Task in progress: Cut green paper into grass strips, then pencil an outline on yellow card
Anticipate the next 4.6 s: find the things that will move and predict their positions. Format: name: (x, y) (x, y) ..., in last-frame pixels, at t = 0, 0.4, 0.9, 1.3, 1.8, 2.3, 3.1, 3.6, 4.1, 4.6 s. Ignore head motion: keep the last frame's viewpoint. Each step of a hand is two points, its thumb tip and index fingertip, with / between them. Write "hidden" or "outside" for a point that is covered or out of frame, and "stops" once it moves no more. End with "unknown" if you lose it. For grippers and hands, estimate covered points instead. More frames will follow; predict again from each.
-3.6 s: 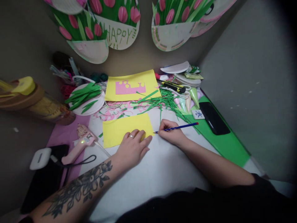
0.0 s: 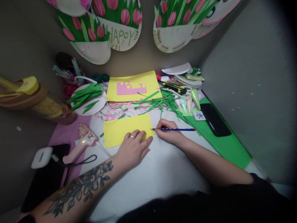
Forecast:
blue pencil with red end: (173, 129) (173, 129) (174, 128) (176, 127) (189, 123) (179, 108) (201, 120) (169, 135) (162, 136) (161, 136)
white eraser with blue character: (200, 116) (200, 116) (200, 116) (200, 116) (200, 116) hidden hidden (161, 130) (154, 131) (153, 131)
right hand: (157, 130)/(159, 131) (158, 130)/(160, 131) (159, 131)/(161, 131) (160, 131)/(162, 131) (168, 117)/(169, 118) (178, 100)/(175, 99) (199, 118)/(200, 115) (163, 132)/(170, 132) (157, 133)/(159, 134) (156, 133)/(157, 135)

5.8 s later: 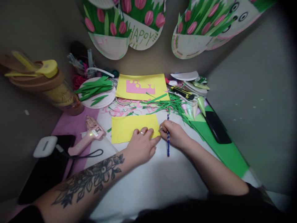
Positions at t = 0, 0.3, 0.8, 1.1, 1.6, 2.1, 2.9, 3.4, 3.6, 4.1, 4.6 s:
blue pencil with red end: (168, 135) (168, 134) (167, 135) (173, 131) (186, 131) stops
white eraser with blue character: (161, 129) (160, 129) (159, 128) (164, 124) (177, 118) stops
right hand: (163, 132)/(165, 132) (162, 131)/(164, 131) (160, 132)/(163, 132) (166, 126)/(171, 126) (176, 125)/(165, 129) (167, 131)/(169, 132) (168, 133)/(170, 133) (168, 133)/(171, 134) (168, 133)/(171, 133) (166, 130)/(168, 131) (166, 130)/(169, 131)

